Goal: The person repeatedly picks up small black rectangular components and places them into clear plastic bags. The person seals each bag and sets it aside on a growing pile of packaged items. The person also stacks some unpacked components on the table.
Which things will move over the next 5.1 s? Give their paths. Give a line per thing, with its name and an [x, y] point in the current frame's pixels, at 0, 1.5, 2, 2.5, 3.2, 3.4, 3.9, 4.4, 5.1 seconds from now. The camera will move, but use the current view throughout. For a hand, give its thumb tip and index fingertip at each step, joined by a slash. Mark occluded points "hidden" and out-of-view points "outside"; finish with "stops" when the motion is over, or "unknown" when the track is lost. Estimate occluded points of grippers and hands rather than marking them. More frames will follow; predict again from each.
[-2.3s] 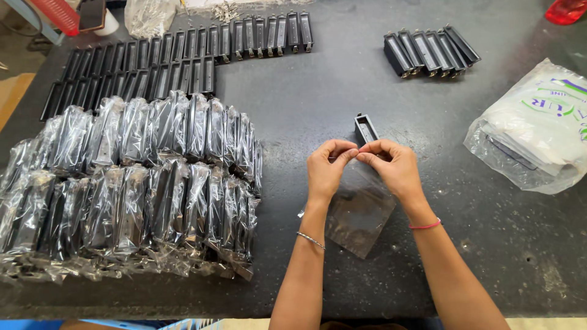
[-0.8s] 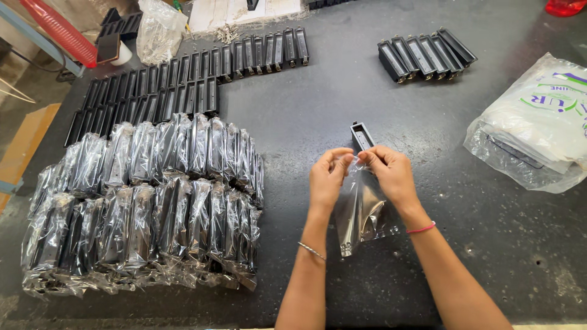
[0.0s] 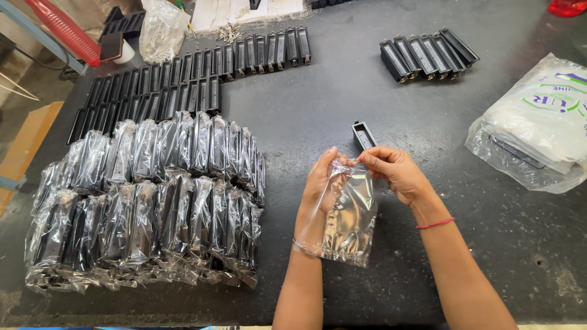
black rectangular component: [365, 139] [365, 139] [365, 139] [365, 139] [365, 139] [365, 139] [365, 139] [365, 139] [394, 167]
small clear plastic bag: [343, 213] [347, 200] [364, 208] [360, 167] [413, 144] [380, 161] [312, 166] [305, 162] [306, 163]
left hand: [332, 147]/[338, 155] [325, 146]/[334, 155] [333, 158]/[341, 154] [374, 167]/[385, 159] [381, 175]/[383, 176] [332, 149]/[335, 151] [274, 157]/[271, 158] [335, 171]/[330, 140] [338, 153]/[335, 143]
right hand: [366, 157]/[361, 161] [394, 134]/[387, 159] [389, 135]/[382, 156] [387, 162]/[376, 152] [378, 149]/[418, 105] [347, 179]/[359, 135] [328, 205]/[329, 155] [346, 187]/[339, 160] [414, 155]/[411, 159]

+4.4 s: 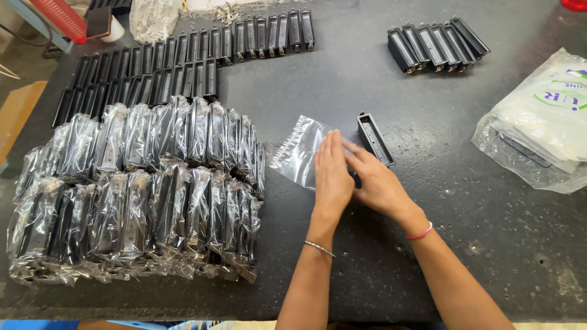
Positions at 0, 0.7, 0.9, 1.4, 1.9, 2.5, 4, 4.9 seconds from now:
black rectangular component: [375, 140] [403, 162] [376, 161] [347, 145] [339, 143] [345, 143] [350, 161] [356, 201]
small clear plastic bag: [307, 154] [308, 155] [314, 155] [327, 143] [330, 145] [342, 142] [349, 157] [359, 199]
left hand: [337, 164]/[334, 131] [341, 146]/[339, 134] [349, 147]/[345, 135] [349, 158]/[339, 144] [358, 160]/[348, 154] [368, 172]/[360, 164] [349, 164]/[349, 147] [355, 157]/[318, 146]
right hand: [349, 180]/[343, 153] [420, 150]/[416, 153] [387, 154]/[383, 156] [361, 159]/[359, 154] [359, 160]/[363, 158] [363, 160]/[366, 157] [360, 166]/[356, 155] [409, 136]/[402, 134]

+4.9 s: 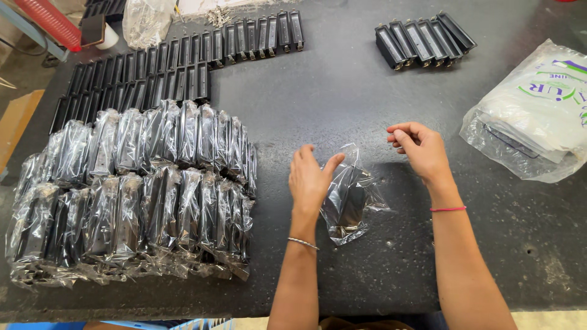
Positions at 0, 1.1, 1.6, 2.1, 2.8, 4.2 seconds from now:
black rectangular component: [347, 197] [341, 177] [337, 177] [355, 156] [343, 176] [350, 157]
small clear plastic bag: [349, 195] [342, 179] [338, 176] [352, 150] [343, 176] [356, 154]
left hand: [344, 154]/[308, 144] [323, 141]/[317, 144] [325, 141]/[317, 141] [352, 162]/[332, 141] [343, 158]/[338, 143] [357, 153]/[347, 144]
right hand: [397, 132]/[390, 130] [354, 159]/[350, 150] [354, 165]/[343, 156] [375, 143]/[366, 137] [356, 156]/[346, 152] [369, 149]/[359, 137]

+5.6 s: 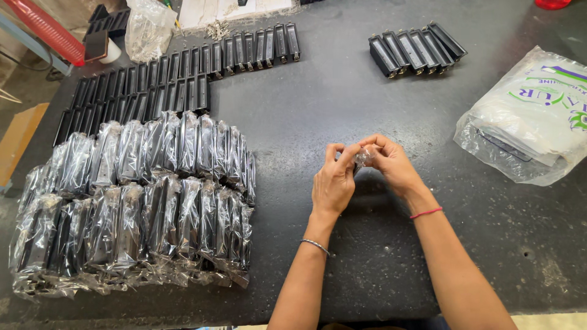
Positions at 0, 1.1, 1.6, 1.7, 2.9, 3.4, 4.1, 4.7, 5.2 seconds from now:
black rectangular component: [359, 163] [358, 166] [359, 164] [358, 162] [316, 144] [55, 145] [65, 167] hidden hidden
small clear plastic bag: [361, 160] [359, 164] [360, 163] [359, 161] [317, 143] [56, 143] [64, 165] hidden hidden
left hand: [352, 159]/[359, 147] [355, 164]/[359, 149] [353, 162]/[359, 147] [355, 160]/[356, 149] [327, 163]/[309, 142] [80, 142]/[48, 134] [297, 137]/[285, 116] [337, 150]/[336, 141] [341, 148]/[342, 142]
right hand: [370, 144]/[360, 145] [365, 147]/[363, 142] [365, 145]/[363, 147] [366, 147]/[362, 148] [364, 144]/[364, 127] [357, 149]/[353, 142] [358, 152]/[354, 147] [397, 140]/[392, 137] [523, 111]/[531, 108]

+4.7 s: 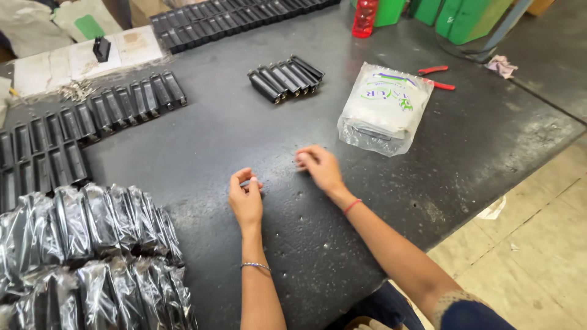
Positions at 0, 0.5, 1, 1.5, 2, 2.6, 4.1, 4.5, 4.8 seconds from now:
small clear plastic bag: hidden hidden hidden hidden hidden [375, 137] [268, 161] stops
left hand: [253, 177]/[249, 169] [256, 174]/[255, 168] [257, 176]/[257, 170] [258, 175]/[259, 170] [258, 175]/[259, 170] [308, 178]/[299, 163] [258, 175]/[246, 170] [256, 171]/[245, 167] [253, 167]/[245, 163]
right hand: [300, 151]/[296, 151] [374, 106]/[378, 103] [377, 105]/[380, 105] [379, 105]/[385, 103] [374, 126]/[377, 126] [362, 142]/[367, 143] [367, 137]/[367, 131] [380, 95]/[386, 90] [365, 89]/[389, 74]

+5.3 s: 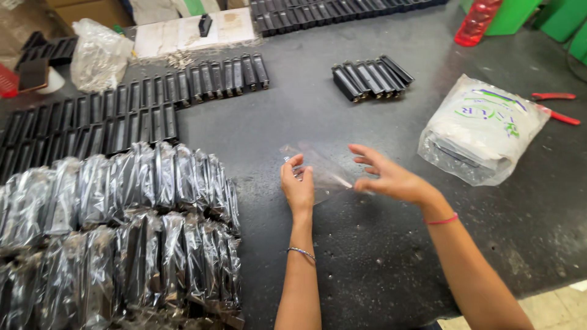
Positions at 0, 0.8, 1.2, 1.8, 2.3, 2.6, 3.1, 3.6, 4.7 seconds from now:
small clear plastic bag: [319, 174] [331, 221] [336, 221] [348, 223] [351, 223] [356, 224] [347, 222] [356, 214] [345, 215]
left hand: [309, 168]/[300, 157] [333, 175]/[323, 164] [331, 171]/[326, 166] [322, 164]/[324, 183] [328, 173]/[328, 175] [327, 170]/[328, 178] [325, 171]/[323, 174] [323, 170]/[326, 173] [310, 167]/[316, 173]
right hand: [355, 186]/[351, 148] [344, 180]/[342, 179] [341, 174]/[339, 170] [340, 169]/[342, 178] [337, 177]/[337, 176] [337, 174]/[338, 181] [341, 174]/[342, 172] [343, 169]/[341, 170] [348, 173]/[343, 179]

